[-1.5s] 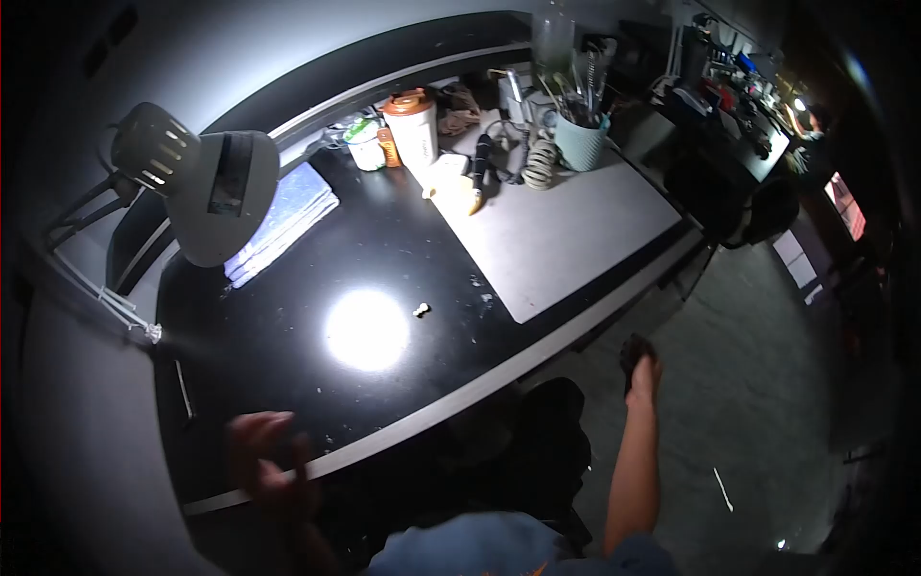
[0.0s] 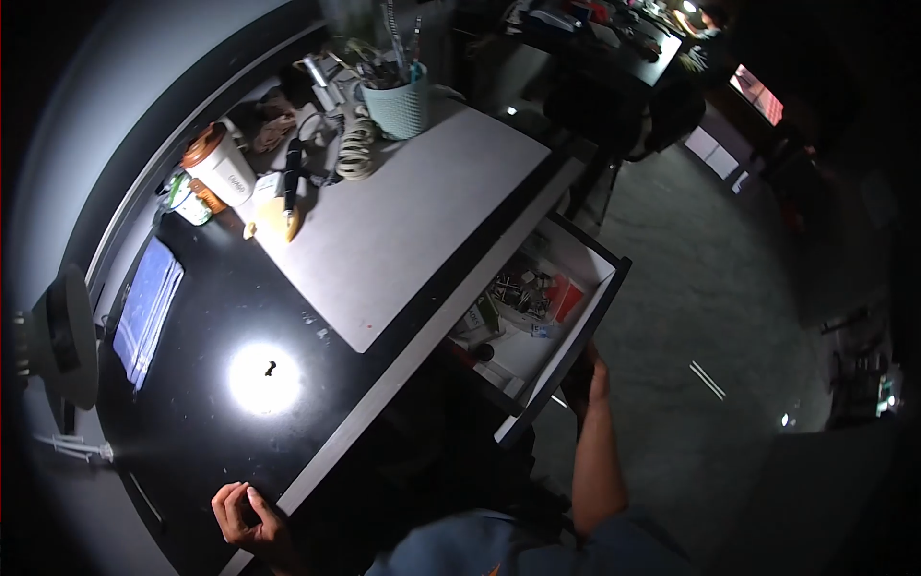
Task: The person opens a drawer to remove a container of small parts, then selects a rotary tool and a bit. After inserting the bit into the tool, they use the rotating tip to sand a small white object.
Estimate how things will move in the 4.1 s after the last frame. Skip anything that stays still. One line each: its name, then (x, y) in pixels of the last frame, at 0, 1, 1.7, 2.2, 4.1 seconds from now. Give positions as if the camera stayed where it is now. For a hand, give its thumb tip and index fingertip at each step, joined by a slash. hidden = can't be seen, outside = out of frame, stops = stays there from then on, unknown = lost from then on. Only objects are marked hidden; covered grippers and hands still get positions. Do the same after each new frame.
white desk drawer with dark front: (544, 325) (548, 345) stops
left hand: (245, 493)/(245, 490) (247, 479)/(245, 481) (247, 476)/(246, 477) (248, 472)/(247, 478) (242, 482)/(241, 488)
right hand: (592, 339)/(567, 328) (617, 354)/(601, 353) (577, 299)/(576, 292) (576, 301)/(577, 295) (586, 285)/(588, 279)

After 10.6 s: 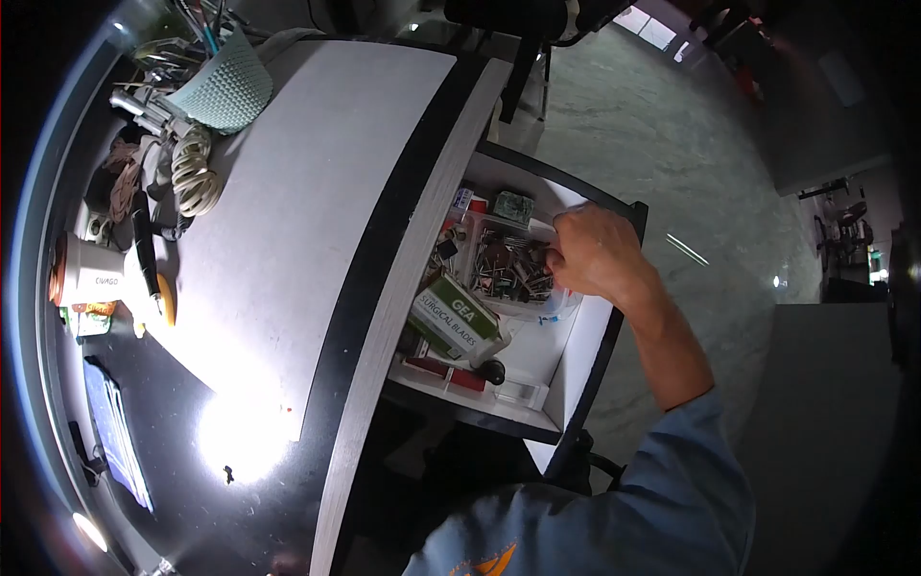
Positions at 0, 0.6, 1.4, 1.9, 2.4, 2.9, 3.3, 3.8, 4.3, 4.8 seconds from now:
clear two-compartment container of small parts: (505, 265) (505, 265) (509, 261) (526, 255) (559, 268) (617, 241) (450, 302) (190, 493) (188, 508) (185, 514)
metal rotary bit with small disc head: hidden hidden (556, 231) (597, 229) (645, 253) (717, 254) hidden hidden hidden hidden

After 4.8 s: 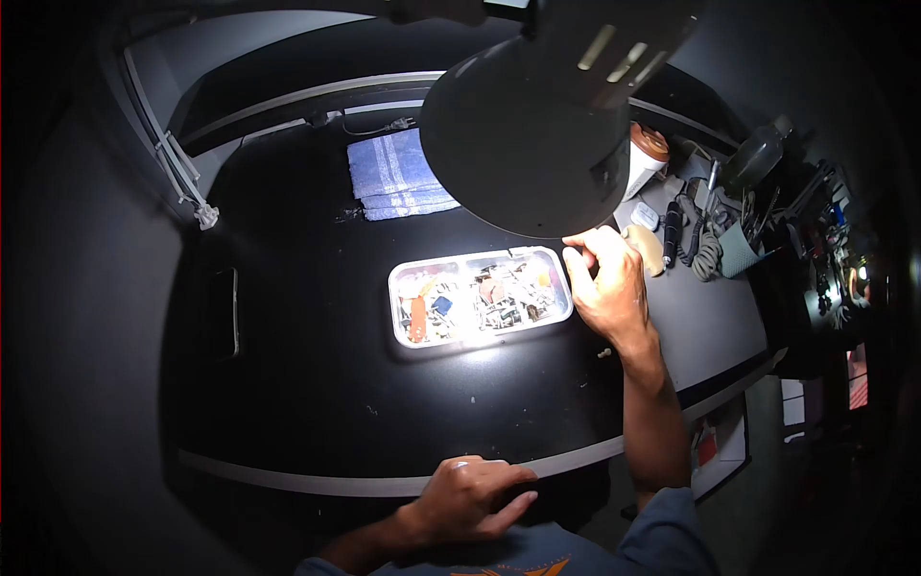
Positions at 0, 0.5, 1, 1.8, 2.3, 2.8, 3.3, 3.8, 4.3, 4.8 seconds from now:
clear two-compartment container of small parts: (479, 298) (479, 298) (478, 304) (472, 336) stops
left hand: (529, 491)/(527, 479) (446, 343)/(449, 335) (447, 348)/(451, 332) (432, 362)/(419, 363) (407, 321)/(404, 316) (388, 300)/(398, 300) (399, 314)/(403, 310) (403, 317)/(403, 313) (408, 321)/(404, 317) (402, 327)/(411, 320)
right hand: (573, 251)/(575, 244) (586, 274)/(589, 275) (582, 281)/(578, 277) (565, 308)/(579, 298) (572, 287)/(577, 277) (569, 289)/(571, 279) stops

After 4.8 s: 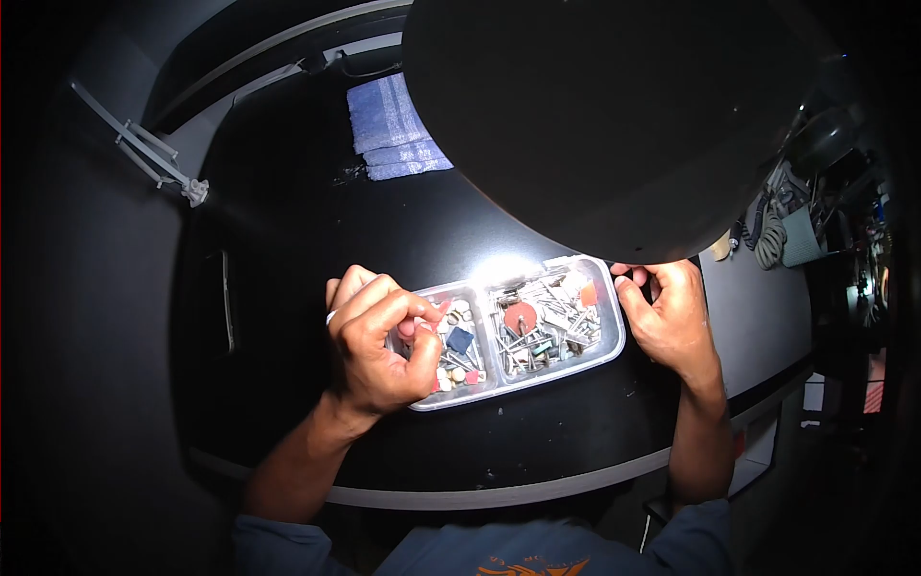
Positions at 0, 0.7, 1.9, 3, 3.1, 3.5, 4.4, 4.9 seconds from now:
right hand: (628, 282)/(627, 275) (641, 275)/(632, 260) (635, 272)/(631, 259) (618, 293)/(610, 284) (614, 296)/(606, 288) (611, 310)/(590, 292) (632, 299)/(610, 290) (619, 312)/(598, 303)

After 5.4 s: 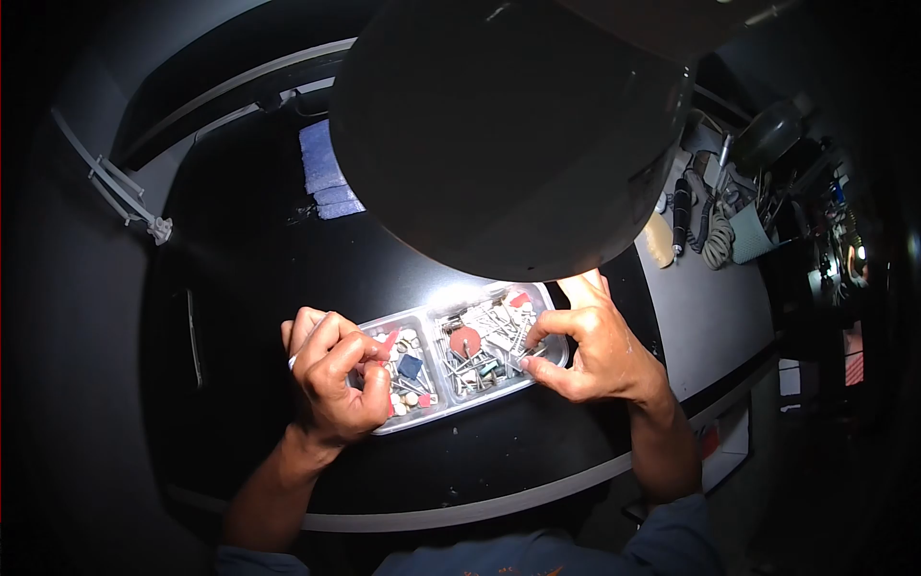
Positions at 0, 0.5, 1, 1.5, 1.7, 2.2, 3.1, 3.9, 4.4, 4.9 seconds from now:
thin metal rotary bit: hidden hidden hidden hidden hidden hidden (505, 350) (496, 458) (512, 468) (562, 468)
left hand: (363, 366)/(372, 362) (362, 364)/(371, 362) (362, 365)/(372, 363) (362, 364)/(372, 362) (363, 363)/(369, 361) (362, 365)/(365, 366) (361, 360)/(364, 365) (485, 466)/(490, 463) (489, 477)/(505, 474) (542, 478)/(568, 470)
right hand: (534, 367)/(539, 342) (541, 347)/(543, 330) (540, 352)/(527, 331) (533, 395)/(502, 371) (516, 399)/(495, 375) (471, 360)/(486, 351) (507, 344)/(512, 336) (523, 442)/(499, 436) (691, 505)/(704, 501) (699, 499)/(689, 473)

